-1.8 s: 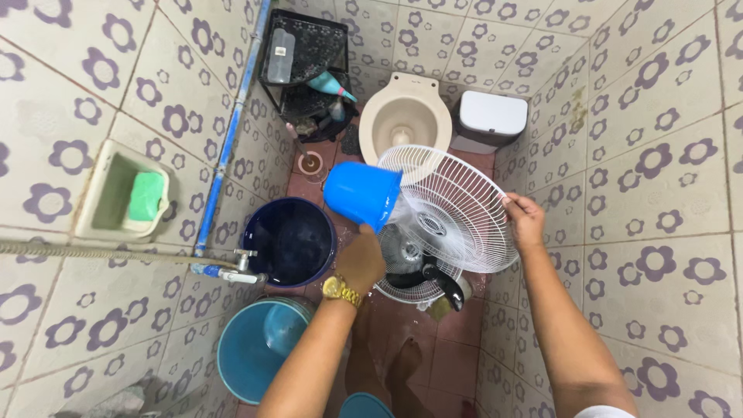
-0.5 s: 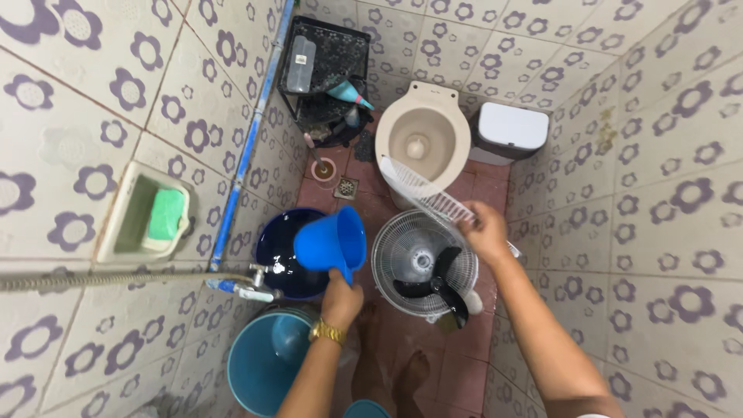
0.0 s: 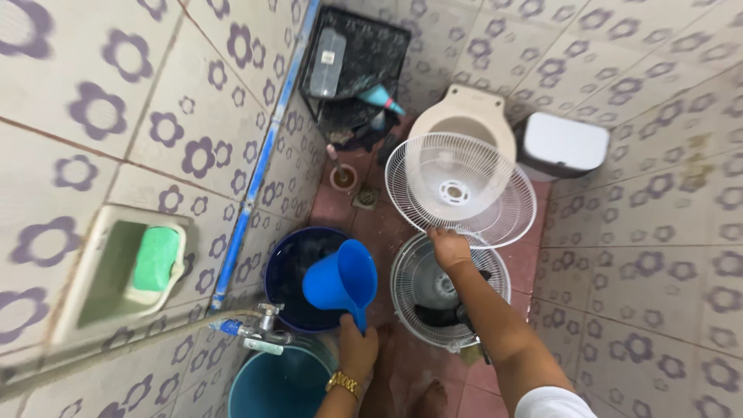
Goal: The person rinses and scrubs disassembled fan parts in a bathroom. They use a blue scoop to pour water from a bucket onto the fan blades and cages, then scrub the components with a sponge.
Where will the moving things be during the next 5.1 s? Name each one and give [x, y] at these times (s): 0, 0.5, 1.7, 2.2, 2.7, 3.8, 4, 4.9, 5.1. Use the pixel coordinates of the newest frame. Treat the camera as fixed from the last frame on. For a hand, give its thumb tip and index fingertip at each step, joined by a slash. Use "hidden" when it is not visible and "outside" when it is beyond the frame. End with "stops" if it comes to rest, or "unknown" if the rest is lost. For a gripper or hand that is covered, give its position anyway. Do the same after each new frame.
blue plastic scoop: [341, 279] [316, 292] [422, 350] [410, 354] [443, 376] [386, 337] [414, 348] [372, 333] [318, 314]
white rear fan grille with open hub: [457, 192] [448, 179] [450, 204] stops
black three-blade fan propeller: [453, 315] [453, 315] [451, 336] [467, 349] [474, 330] [451, 338] [468, 331] [477, 353] [478, 352]
left hand: [370, 326]/[356, 315] [352, 332]/[336, 318] [422, 412]/[415, 394] [429, 415]/[418, 399] outside [396, 405]/[388, 382] outside/[416, 392] [401, 402]/[387, 373] [350, 363]/[329, 345]
right hand: [441, 241]/[434, 231] [432, 249]/[432, 244] [460, 340]/[462, 330] [477, 364]/[483, 360] [483, 356]/[491, 334] [458, 359]/[473, 338] [462, 357]/[475, 339] [486, 370]/[492, 366] [482, 367]/[487, 362]

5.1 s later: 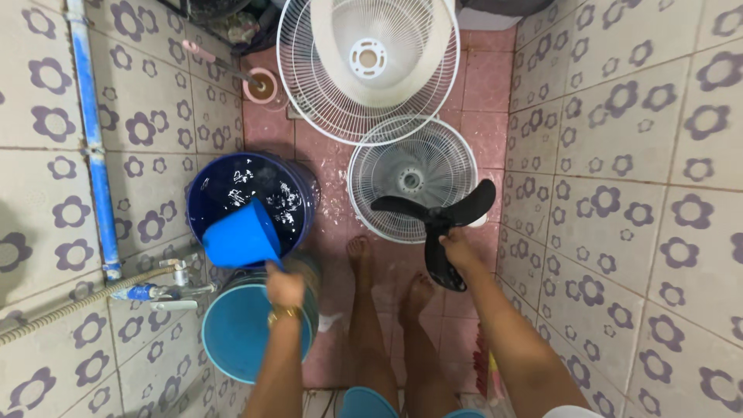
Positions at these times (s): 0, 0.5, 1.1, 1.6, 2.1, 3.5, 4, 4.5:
blue plastic scoop: [241, 237] [286, 240] [328, 260] [362, 244] [292, 232] [251, 219] [260, 233] [260, 233]
black three-blade fan propeller: [438, 221] [415, 199] [420, 214] [418, 224] [407, 204] [400, 186] [436, 224] [466, 232]
left hand: [294, 273]/[268, 263] [313, 300]/[304, 282] [359, 328]/[346, 303] [375, 325]/[360, 287] [325, 305]/[308, 274] [291, 267]/[287, 263] [413, 225]/[408, 218] [436, 220]/[435, 218]
right hand: [437, 236]/[443, 229] [415, 230]/[422, 217] [405, 252]/[419, 239] [428, 247]/[430, 232] [462, 212]/[459, 210] [455, 213]/[452, 206] [505, 280]/[504, 267] [529, 297]/[528, 284]

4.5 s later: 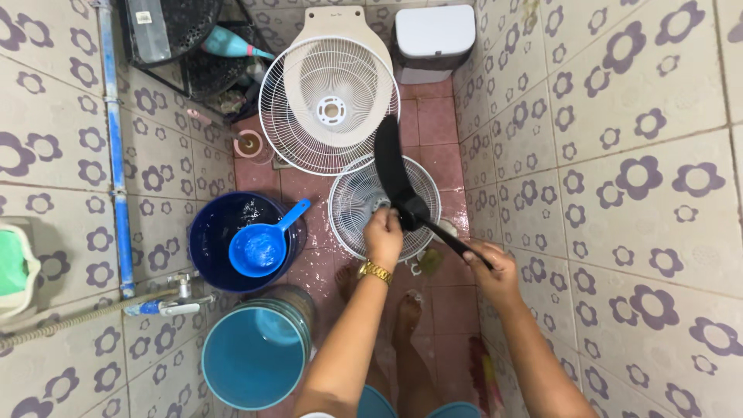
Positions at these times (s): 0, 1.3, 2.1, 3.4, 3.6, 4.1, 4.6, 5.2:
blue plastic scoop: [258, 250] [258, 250] [242, 234] [289, 208] [256, 216] [241, 217] [247, 234] [352, 247]
black three-blade fan propeller: [411, 212] [401, 221] [391, 220] [378, 215] [375, 199] [346, 106] [339, 172] [339, 172]
left hand: [395, 215]/[393, 214] [389, 229]/[384, 223] [269, 209]/[290, 206] [324, 262]/[311, 251] [304, 257]/[296, 254] [284, 256]/[277, 253] [287, 269]/[283, 268] [367, 283]/[364, 278]
right hand: [466, 255]/[464, 246] [454, 254]/[453, 247] [426, 227]/[422, 230] [362, 209]/[359, 205] [377, 183]/[374, 177] [364, 127]/[363, 124] [408, 215]/[407, 218] [411, 275]/[409, 268]

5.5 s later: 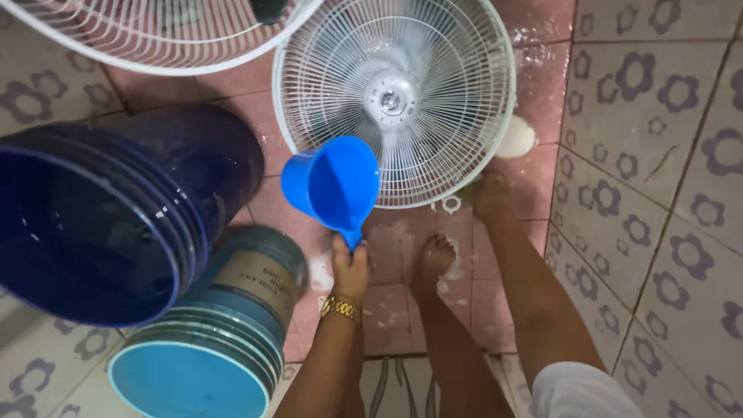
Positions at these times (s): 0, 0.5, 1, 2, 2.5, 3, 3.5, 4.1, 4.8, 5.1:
blue plastic scoop: [332, 183] [355, 182] [354, 175] [69, 261] [62, 366] outside outside outside outside [66, 301]
white plastic ring nut: [450, 203] [450, 203] [424, 197] [337, 178] [311, 190] [282, 205] [208, 61] outside stops
white round fan blade cap: hidden hidden hidden [350, 223] [328, 244] [302, 269] hidden hidden [215, 13] [215, 13]
yellow-green sponge: [471, 189] [510, 194] [493, 188] stops
left hand: [364, 247]/[358, 235] [374, 245]/[369, 235] [372, 238]/[368, 231] [146, 300]/[135, 294] outside outside outside outside [91, 375]/[99, 357] [159, 347]/[161, 335]
right hand: [473, 197]/[477, 182] [465, 186]/[481, 170] [437, 208]/[454, 186] [351, 172]/[325, 192] [239, 179]/[236, 191] [275, 209]/[252, 223] [165, 66]/[187, 67] outside [226, 228]/[225, 216] [421, 246]/[431, 235]

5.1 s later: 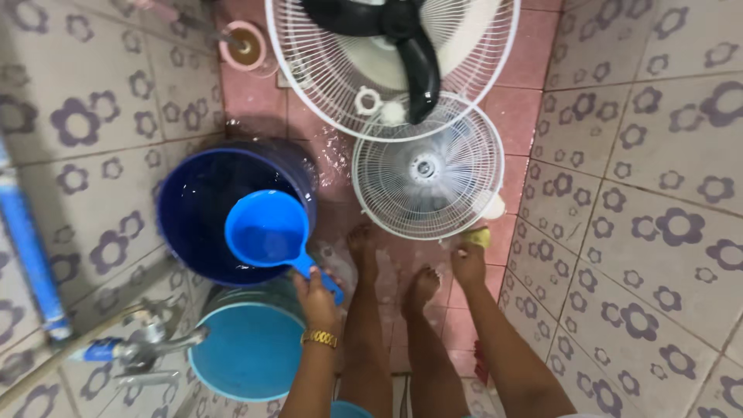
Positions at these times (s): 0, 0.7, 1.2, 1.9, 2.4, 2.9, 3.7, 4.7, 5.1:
blue plastic scoop: [267, 229] [273, 208] [325, 279] [359, 414] [346, 365] [227, 265] [391, 404] [185, 404] [185, 404]
white front fan grille with center badge: [426, 168] [426, 168] [450, 202] [484, 219] [484, 217] [487, 225] [479, 230] [541, 268] [556, 283]
left hand: [313, 267]/[309, 262] [298, 259]/[292, 255] [348, 351]/[339, 333] [389, 413]/[370, 390] [391, 385]/[369, 361] [287, 275]/[272, 265] [387, 405]/[376, 359] [517, 358]/[517, 342] [541, 403]/[555, 403]
right hand: [452, 248]/[457, 243] [461, 236]/[462, 223] [484, 272]/[473, 260] [524, 267]/[523, 240] [557, 253]/[553, 246] [600, 235]/[593, 235] [482, 239]/[484, 231] outside outside

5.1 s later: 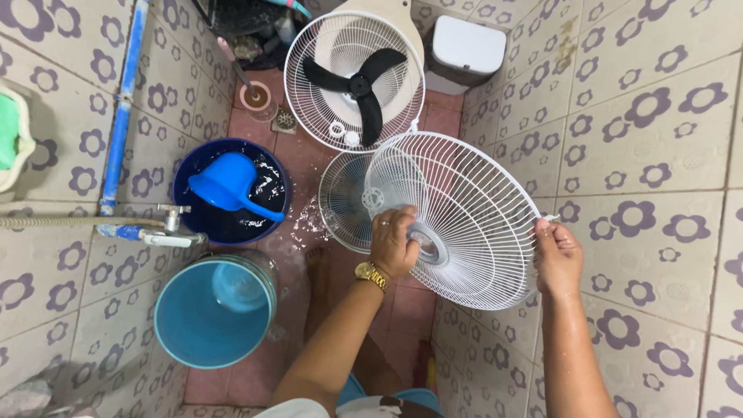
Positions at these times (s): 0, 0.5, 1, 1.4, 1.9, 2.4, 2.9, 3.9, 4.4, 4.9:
blue plastic scoop: [223, 182] [223, 182] [223, 182] [203, 162] [220, 170] [257, 144] [266, 188] [240, 187] stops
white front fan grille with center badge: [443, 231] [443, 235] [429, 231] [394, 211] [372, 196] [357, 189] [384, 205] [405, 219] [407, 227] [404, 229]
left hand: [412, 238]/[413, 219] [410, 243]/[410, 226] [349, 227]/[339, 223] [243, 207]/[255, 216] [264, 208]/[252, 212] [297, 230]/[286, 221] [319, 243]/[307, 232] [383, 219]/[356, 211] [382, 224]/[364, 214] [354, 235]/[352, 230]
right hand: [543, 224]/[536, 235] [546, 225]/[540, 237] [530, 225]/[522, 236] [479, 210]/[474, 219] [449, 195]/[444, 203] [426, 195]/[421, 204] [452, 207]/[448, 214] [493, 234]/[487, 243] stops

